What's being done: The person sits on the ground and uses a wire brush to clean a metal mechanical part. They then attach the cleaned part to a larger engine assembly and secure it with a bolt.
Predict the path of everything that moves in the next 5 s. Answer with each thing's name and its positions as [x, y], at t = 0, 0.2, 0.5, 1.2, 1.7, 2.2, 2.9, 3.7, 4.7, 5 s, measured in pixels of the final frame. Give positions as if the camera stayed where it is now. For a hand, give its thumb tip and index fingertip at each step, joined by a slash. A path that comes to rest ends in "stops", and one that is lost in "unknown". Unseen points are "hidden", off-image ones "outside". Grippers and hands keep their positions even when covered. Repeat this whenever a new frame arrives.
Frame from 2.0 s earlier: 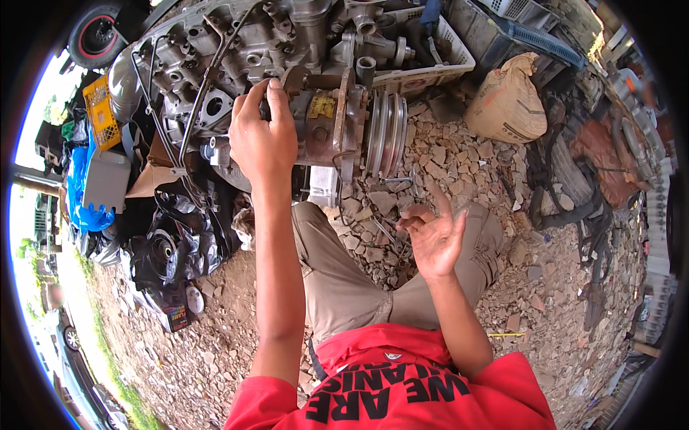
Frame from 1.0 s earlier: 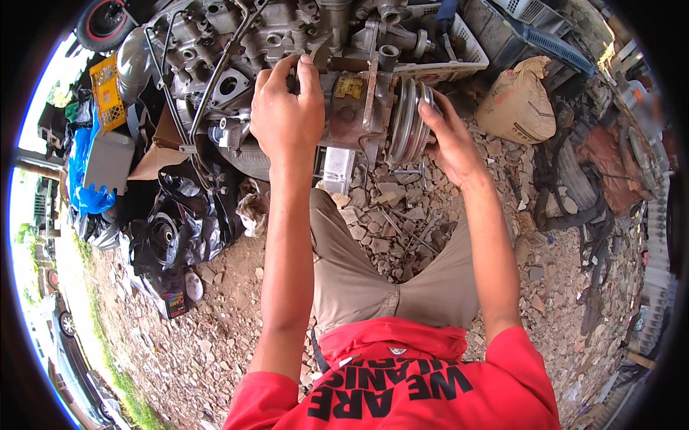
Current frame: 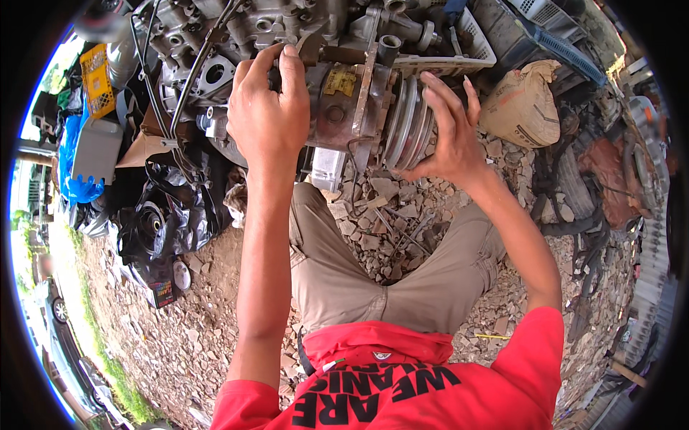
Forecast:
right hand: [401, 161]/[430, 88] [417, 168]/[449, 103] [404, 159]/[440, 78] [430, 71]/[410, 75] [389, 166]/[395, 130] [444, 105]/[401, 108] [391, 158]/[427, 77] [391, 166]/[426, 98] [475, 120]/[444, 115] [415, 86]/[416, 85]

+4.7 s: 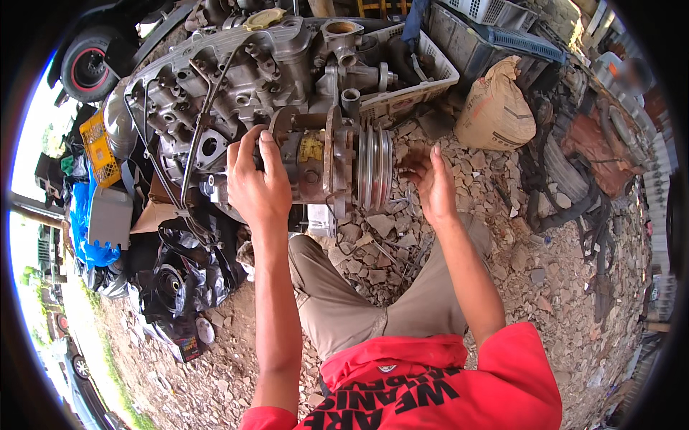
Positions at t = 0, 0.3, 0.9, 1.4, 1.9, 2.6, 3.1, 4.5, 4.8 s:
left hand: [266, 133]/[260, 127] [268, 131]/[261, 127] [268, 130]/[262, 127] [268, 131]/[262, 127] [268, 130]/[261, 126] [265, 131]/[259, 126] [264, 131]/[257, 125] [285, 134]/[258, 123] [279, 141]/[263, 120]
right hand: [439, 147]/[413, 148] [374, 135]/[380, 129] [374, 180]/[386, 127] [370, 211]/[389, 134] [372, 210]/[389, 129] [414, 149]/[409, 126] [416, 124]/[429, 153] [406, 259]/[419, 255] [408, 268]/[414, 254]

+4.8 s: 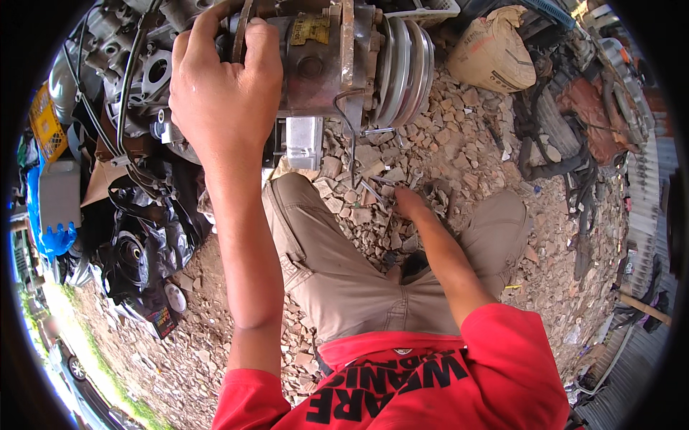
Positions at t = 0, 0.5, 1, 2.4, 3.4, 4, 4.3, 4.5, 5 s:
metal compressor with grooved pulley and bracket: [323, 67] [317, 69] [312, 69] [301, 72] [291, 81] [313, 62] [322, 63] [326, 66] [313, 77]
long metal bolt: hidden [388, 197] [395, 185] [384, 66] [372, 56] [419, 87] hidden hidden hidden
left hand: [256, 22]/[232, 4] [247, 28]/[212, 13] [241, 32]/[219, 15] [222, 39]/[196, 35] [200, 55]/[184, 55] [234, 35]/[208, 33] [258, 40]/[219, 25] [265, 46]/[218, 30] [346, 100]/[264, 46]
right hand: [392, 208]/[398, 192] [395, 191]/[399, 180] [400, 182]/[404, 173] [417, 76]/[406, 70] [412, 62]/[403, 57] [432, 66]/[426, 65] [421, 37]/[415, 36] [429, 37]/[416, 36] [423, 38]/[405, 39]

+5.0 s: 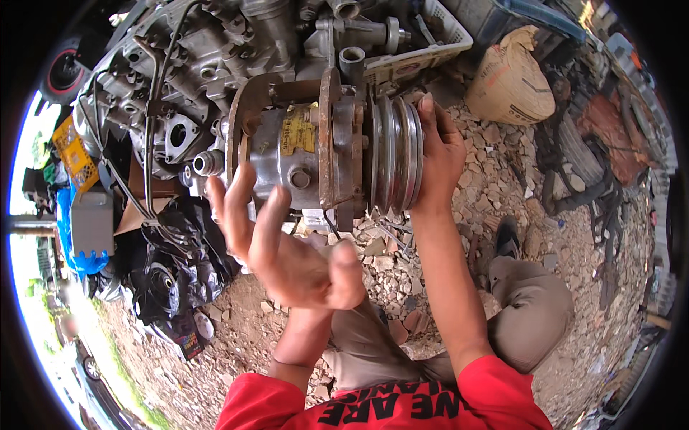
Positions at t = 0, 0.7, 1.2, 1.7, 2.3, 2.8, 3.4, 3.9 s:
metal compressor with grooved pulley and bracket: [321, 154] [328, 160] [320, 194] [323, 170] [322, 175] [327, 170] [323, 160] [319, 165]
long metal bolt: hidden [389, 132] [383, 154] hidden hidden [348, 175] [355, 158] [398, 94]
left hand: [332, 218]/[251, 175] [286, 186]/[265, 182] [291, 237]/[253, 235] [288, 209]/[257, 205] [283, 200]/[255, 196] [290, 192]/[259, 192] [283, 178]/[255, 177] [277, 181]/[249, 181]
right hand: [426, 103]/[410, 102] [402, 93]/[388, 93] [397, 115]/[382, 119] [335, 165]/[323, 174] [327, 184]/[329, 173] [324, 176]/[328, 172] [331, 146]/[336, 159] [444, 68]/[443, 95]

